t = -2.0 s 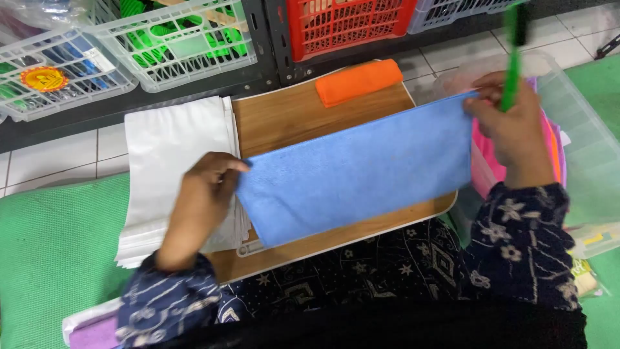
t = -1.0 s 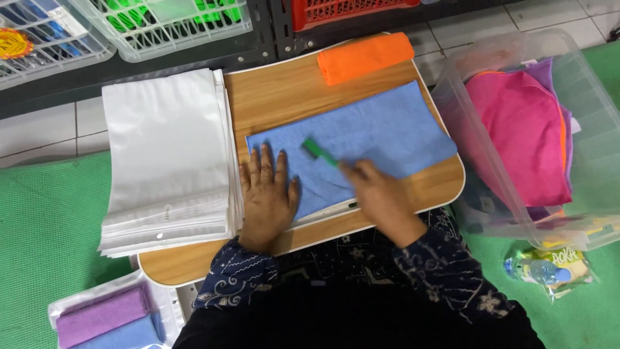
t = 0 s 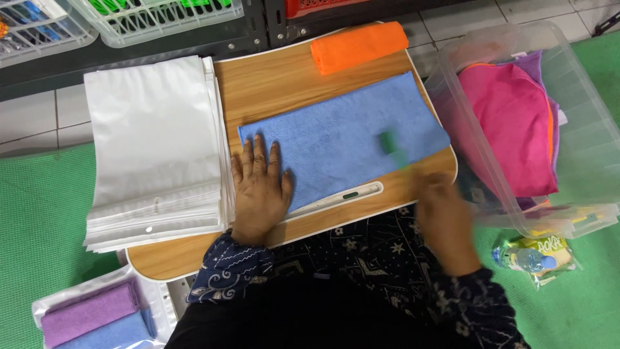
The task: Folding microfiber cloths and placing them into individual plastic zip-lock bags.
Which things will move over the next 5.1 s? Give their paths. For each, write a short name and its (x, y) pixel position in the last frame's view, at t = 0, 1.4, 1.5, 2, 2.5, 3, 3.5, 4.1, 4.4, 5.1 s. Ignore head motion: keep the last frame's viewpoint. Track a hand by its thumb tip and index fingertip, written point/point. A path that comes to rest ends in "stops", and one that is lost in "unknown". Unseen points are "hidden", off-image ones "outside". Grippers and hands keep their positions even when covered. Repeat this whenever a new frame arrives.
blue microfiber cloth: (344, 141) (355, 126) (341, 122) (296, 135) (297, 141) (293, 157) (295, 160) (297, 153) (296, 155) (293, 139)
green brush with black bristles: (400, 160) (432, 3) outside (364, 57) (375, 96) (383, 107) stops
left hand: (288, 172)/(276, 142) (268, 171)/(265, 153) (263, 185)/(260, 171) (275, 230)/(264, 194) (263, 230)/(268, 211) (285, 241)/(288, 239) (280, 245)/(292, 231) (281, 232)/(285, 219) (282, 211)/(281, 203) (272, 189)/(269, 164)
right hand: (417, 197)/(414, 184) (443, 41)/(433, 29) (421, 9)/outside (381, 89)/(370, 65) (364, 118)/(362, 100) (275, 129)/(270, 89) (286, 114)/(285, 83) (349, 208)/(326, 175) (360, 233)/(336, 194) (342, 145)/(338, 145)

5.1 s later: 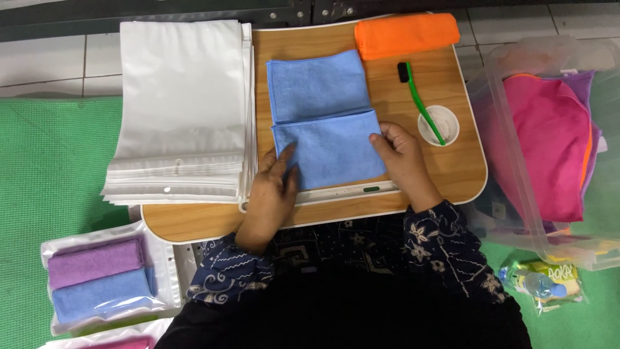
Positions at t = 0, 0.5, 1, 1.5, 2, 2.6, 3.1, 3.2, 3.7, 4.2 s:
blue microfiber cloth: (324, 121) (324, 120) (321, 118) (317, 118) (318, 116) (320, 115) (322, 140) stops
left hand: (295, 169)/(296, 143) (291, 162)/(294, 135) (290, 155)/(289, 131) (289, 155)/(283, 132) (350, 163)/(331, 128) (346, 161)/(331, 125) (301, 170)/(293, 166) (287, 163)/(278, 155) (301, 163)/(298, 141) (285, 139)/(287, 140)
right hand: (372, 135)/(368, 135) (373, 130)/(377, 118) (369, 129)/(364, 126) (331, 144)/(333, 116) (351, 124)/(342, 106) (354, 76)/(352, 78) (367, 135)/(357, 131) (371, 137)/(357, 131) (422, 117)/(417, 104) (372, 140)/(361, 128)

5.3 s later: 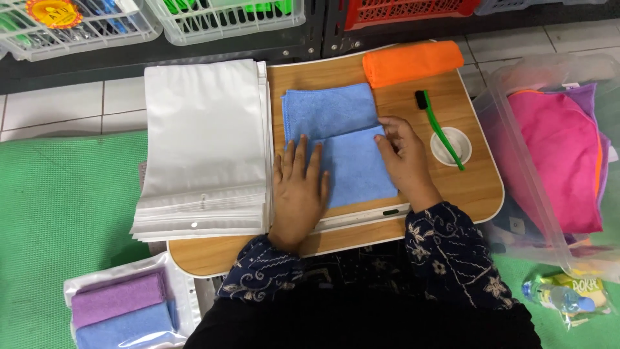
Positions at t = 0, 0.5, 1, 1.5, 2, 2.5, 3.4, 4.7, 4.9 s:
blue microfiber cloth: (339, 145) (334, 143) (337, 150) (335, 142) (333, 148) (337, 148) (339, 140) (345, 159) (344, 159)
left hand: (327, 172)/(320, 143) (337, 168)/(321, 138) (342, 185)/(330, 161) (343, 174)/(329, 148) (325, 199)/(318, 184) (326, 202)/(318, 193) (377, 175)/(351, 145) (319, 172)/(294, 137) (311, 171)/(299, 139)
right hand: (380, 137)/(381, 119) (381, 143)/(391, 128) (377, 147)/(387, 141) (374, 134)/(381, 124) (383, 138)/(386, 129) (384, 146)/(389, 136) (366, 92)/(375, 81) (384, 163)/(375, 151) (386, 153)/(380, 149)

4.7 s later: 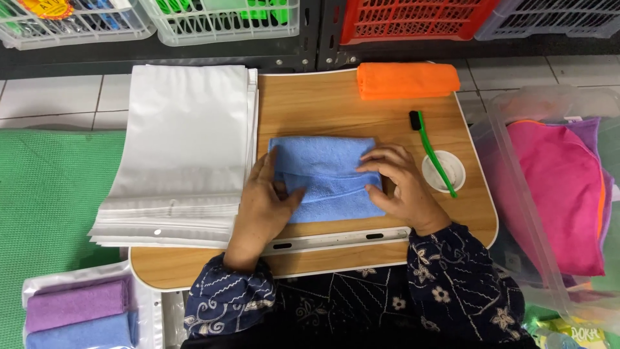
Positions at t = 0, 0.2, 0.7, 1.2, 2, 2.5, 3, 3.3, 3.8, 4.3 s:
blue microfiber cloth: (326, 178) (326, 179) (329, 182) (330, 184) (330, 177) (331, 182) (350, 152) (359, 163) (347, 187) (341, 183)
left hand: (298, 190)/(275, 151) (289, 188)/(280, 154) (284, 181)/(280, 170) (279, 164)/(290, 152) (291, 193)/(284, 192) (292, 200)/(278, 180) (352, 210)/(310, 144) (327, 193)/(327, 166) (310, 193)/(299, 182) (297, 176)/(295, 166)
right hand: (367, 186)/(358, 173) (371, 176)/(364, 171) (368, 176)/(377, 179) (374, 173)/(366, 137) (376, 179)/(375, 178) (374, 188)/(357, 149) (323, 163)/(333, 141) (376, 139)/(396, 102) (379, 189)/(382, 176) (373, 165)/(373, 152)

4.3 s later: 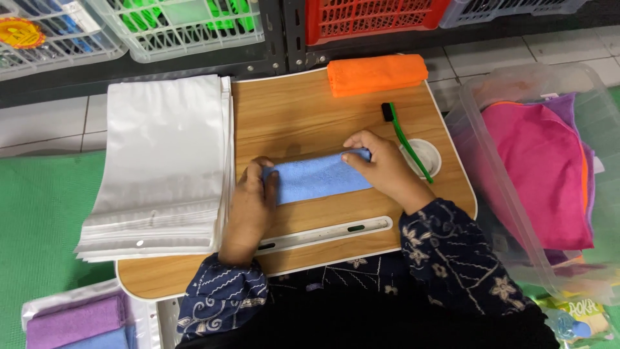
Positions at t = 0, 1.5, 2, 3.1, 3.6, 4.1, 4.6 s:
blue microfiber cloth: (318, 177) (369, 105) (383, 102) stops
green brush with black bristles: (404, 142) (389, 87) (392, 94) stops
white plastic zip-lock bag: (157, 162) (157, 162) (154, 162) (224, 140) (225, 137) stops
left hand: (273, 174)/(270, 165) (344, 156)/(339, 124) (164, 221)/(173, 208) (308, 162)/(298, 158) (298, 168)/(286, 161) (289, 159)/(285, 159) (284, 161)/(291, 153)
right hand: (346, 157)/(345, 144) (390, 96)/(393, 75) (293, 140)/(282, 128) (310, 129)/(315, 104) (301, 149)/(296, 118) (298, 158)/(301, 117) (300, 156)/(306, 120)

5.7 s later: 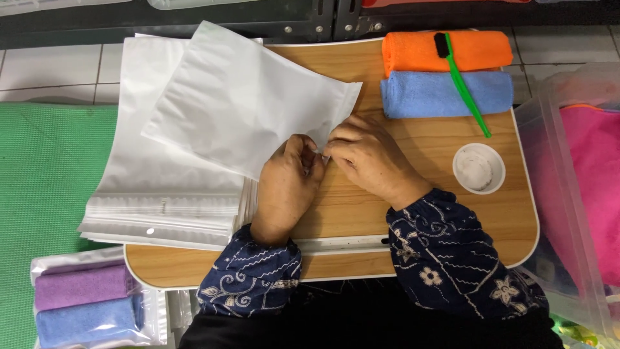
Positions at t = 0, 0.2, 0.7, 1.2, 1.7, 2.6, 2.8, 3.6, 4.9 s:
white plastic zip-lock bag: (252, 105) (257, 102) (252, 95) (251, 95) (254, 94) (264, 91) stops
left hand: (318, 159)/(310, 151) (317, 158)/(312, 152) (317, 157)/(309, 154) (314, 157)/(305, 154) (313, 155)/(304, 154) (310, 149)/(302, 150) (316, 151)/(310, 156) (322, 152)/(320, 158) (322, 159)/(321, 156)
right hand: (332, 151)/(342, 162) (335, 148)/(340, 161) (337, 154)/(337, 163) (339, 165)/(333, 166) (342, 169)/(333, 170) (348, 171)/(331, 172) (349, 174)/(327, 171) (346, 165)/(338, 127) (379, 136)/(367, 122)

